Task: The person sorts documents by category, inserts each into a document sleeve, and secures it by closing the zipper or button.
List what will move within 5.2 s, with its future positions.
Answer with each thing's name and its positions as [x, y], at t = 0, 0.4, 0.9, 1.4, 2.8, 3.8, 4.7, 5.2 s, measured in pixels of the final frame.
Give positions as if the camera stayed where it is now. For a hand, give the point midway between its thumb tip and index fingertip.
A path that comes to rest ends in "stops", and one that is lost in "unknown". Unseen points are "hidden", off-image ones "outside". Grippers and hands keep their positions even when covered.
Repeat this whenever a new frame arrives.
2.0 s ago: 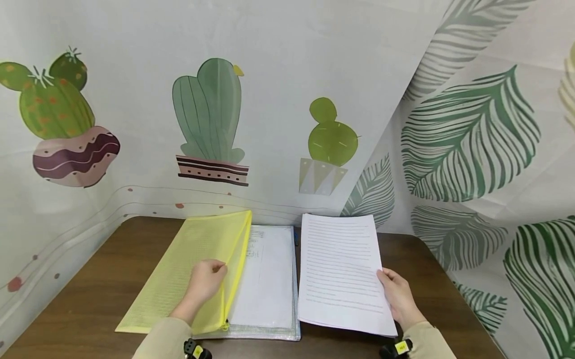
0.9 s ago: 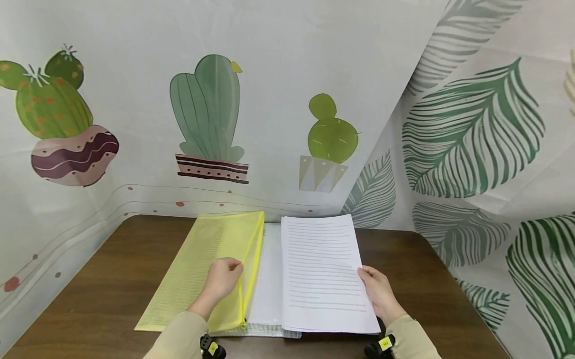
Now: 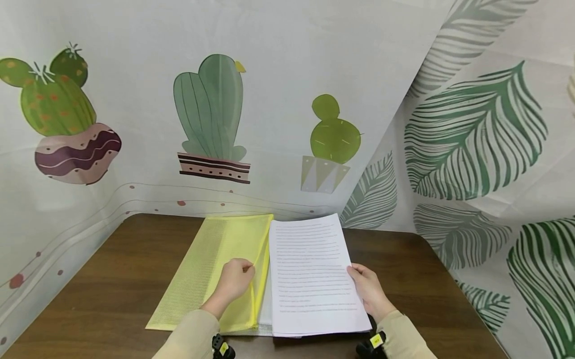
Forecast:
stack of printed white pages: [314, 274] [313, 275] [305, 270] [300, 267] [296, 268] [292, 272] [292, 268] [291, 266]
left hand: [254, 268] [256, 268] [259, 272] [254, 274] [265, 282] [258, 275] stops
right hand: [348, 267] [347, 267] [341, 263] [337, 259] [330, 261] [327, 268] [326, 264] [326, 262]

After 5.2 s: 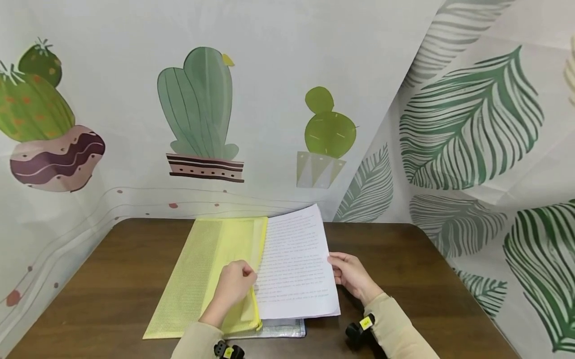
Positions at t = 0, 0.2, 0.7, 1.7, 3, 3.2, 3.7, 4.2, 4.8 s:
stack of printed white pages: [290, 264] [289, 264] [286, 264] [282, 264] [275, 264] [274, 264] [271, 264] [268, 265] [266, 265]
right hand: [325, 259] [325, 259] [322, 259] [316, 258] [307, 258] [306, 258] [303, 258] [299, 259] [295, 259]

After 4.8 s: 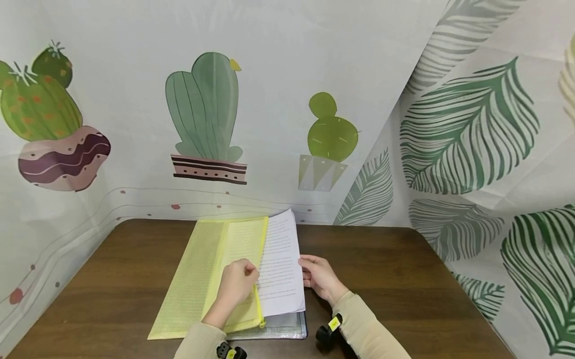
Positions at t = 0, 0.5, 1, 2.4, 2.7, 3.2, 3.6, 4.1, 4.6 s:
stack of printed white pages: [268, 266] [266, 266] [264, 266] [258, 260] [256, 260] [248, 261] [242, 261] [238, 261] [234, 262]
right hand: [297, 261] [293, 261] [291, 261] [285, 260] [283, 261] [279, 260] [276, 261] [273, 261] [271, 261]

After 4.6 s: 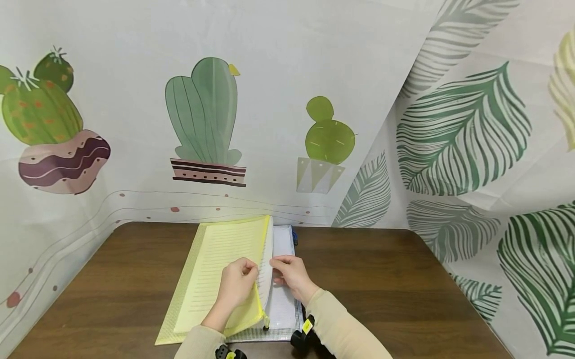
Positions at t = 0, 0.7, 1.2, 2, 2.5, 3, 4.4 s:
stack of printed white pages: [233, 264] [226, 267] [223, 269] stops
left hand: [257, 271] [258, 270] [255, 268] [256, 268] [256, 270] [258, 274] [267, 309]
right hand: [270, 263] [264, 263] [266, 261] [263, 300] [260, 318] [267, 324] [272, 327]

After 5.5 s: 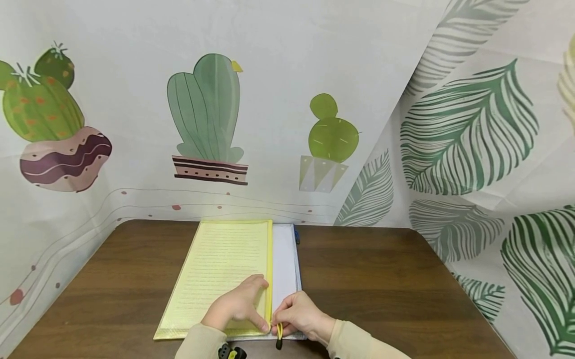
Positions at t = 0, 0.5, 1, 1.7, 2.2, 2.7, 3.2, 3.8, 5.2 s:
right hand: [274, 324] [273, 314] [273, 309] [273, 303] [272, 299] [273, 295] [273, 291] [273, 287] [274, 277]

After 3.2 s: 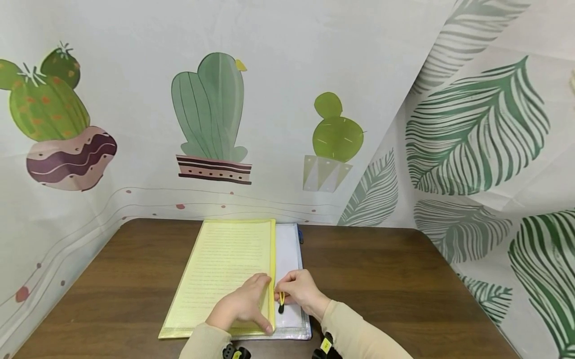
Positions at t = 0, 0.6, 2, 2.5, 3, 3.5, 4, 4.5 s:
right hand: [276, 290] [276, 287] [277, 276] [276, 274] [277, 270] [276, 265] stops

